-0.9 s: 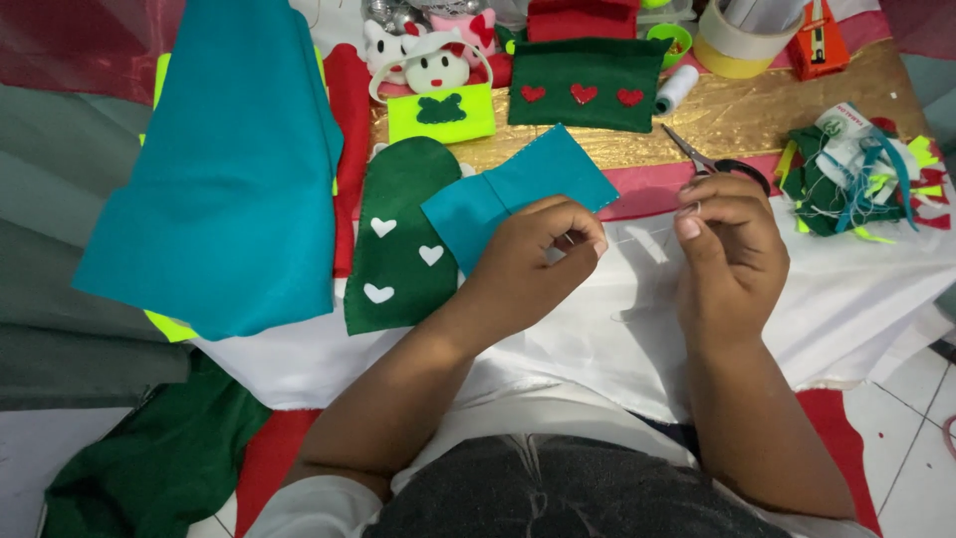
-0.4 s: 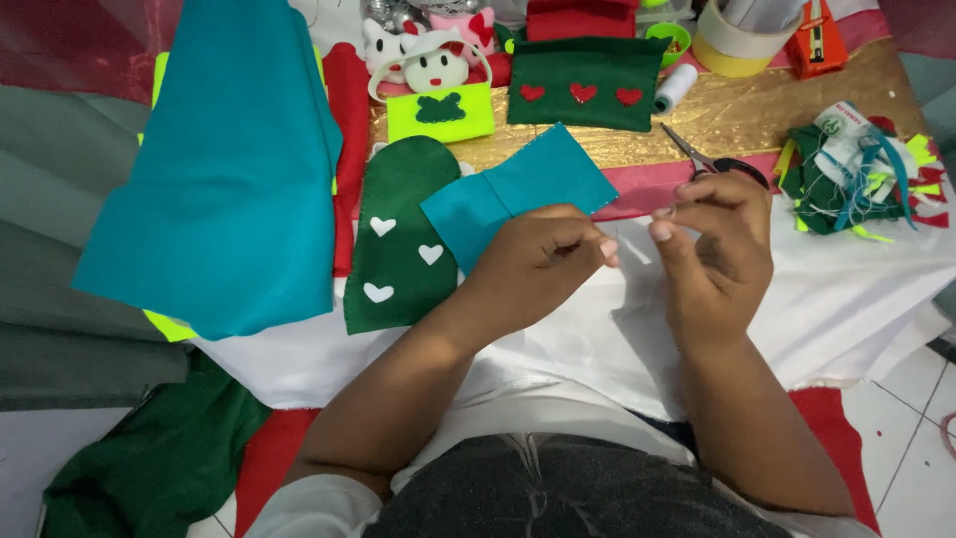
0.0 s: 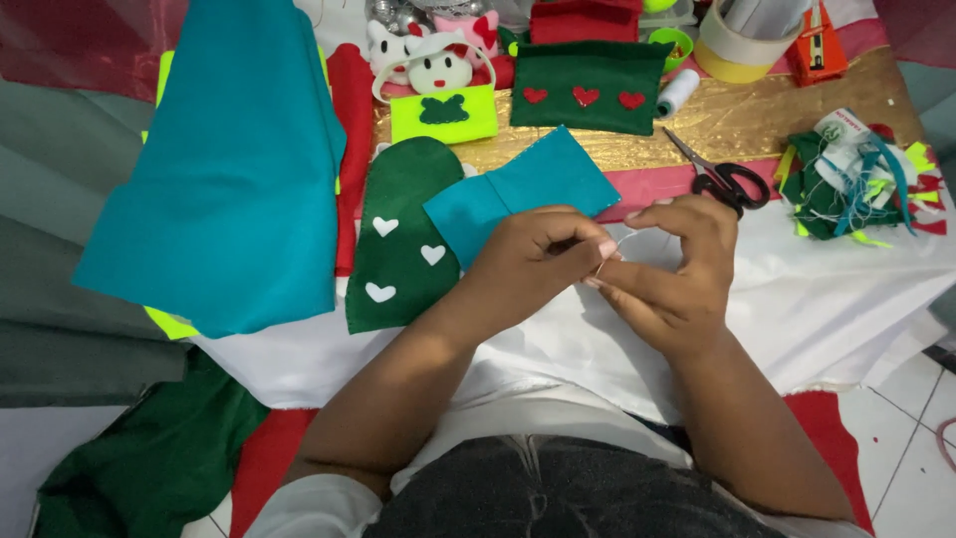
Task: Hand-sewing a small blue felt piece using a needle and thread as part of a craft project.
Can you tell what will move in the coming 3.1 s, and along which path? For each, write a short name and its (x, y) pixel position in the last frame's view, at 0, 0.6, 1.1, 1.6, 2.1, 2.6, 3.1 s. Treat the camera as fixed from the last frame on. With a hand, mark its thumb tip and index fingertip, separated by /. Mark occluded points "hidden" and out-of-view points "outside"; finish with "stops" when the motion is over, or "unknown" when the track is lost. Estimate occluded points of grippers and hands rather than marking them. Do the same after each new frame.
needle with white thread: (606, 257) (593, 252) (617, 243) (629, 218) (641, 233) (628, 238) (635, 234)
left hand: (605, 243)/(615, 253) (597, 226)/(610, 223) (579, 209)/(587, 210) (585, 220)/(591, 215) (620, 251)/(633, 236) (612, 248)/(621, 239) (610, 244)/(622, 236)
right hand: (589, 270)/(595, 269) (583, 280)/(589, 278) (632, 270)/(639, 262) (635, 231)/(644, 231) (657, 231)/(665, 228) (670, 206)/(679, 178) (640, 244)/(653, 220)

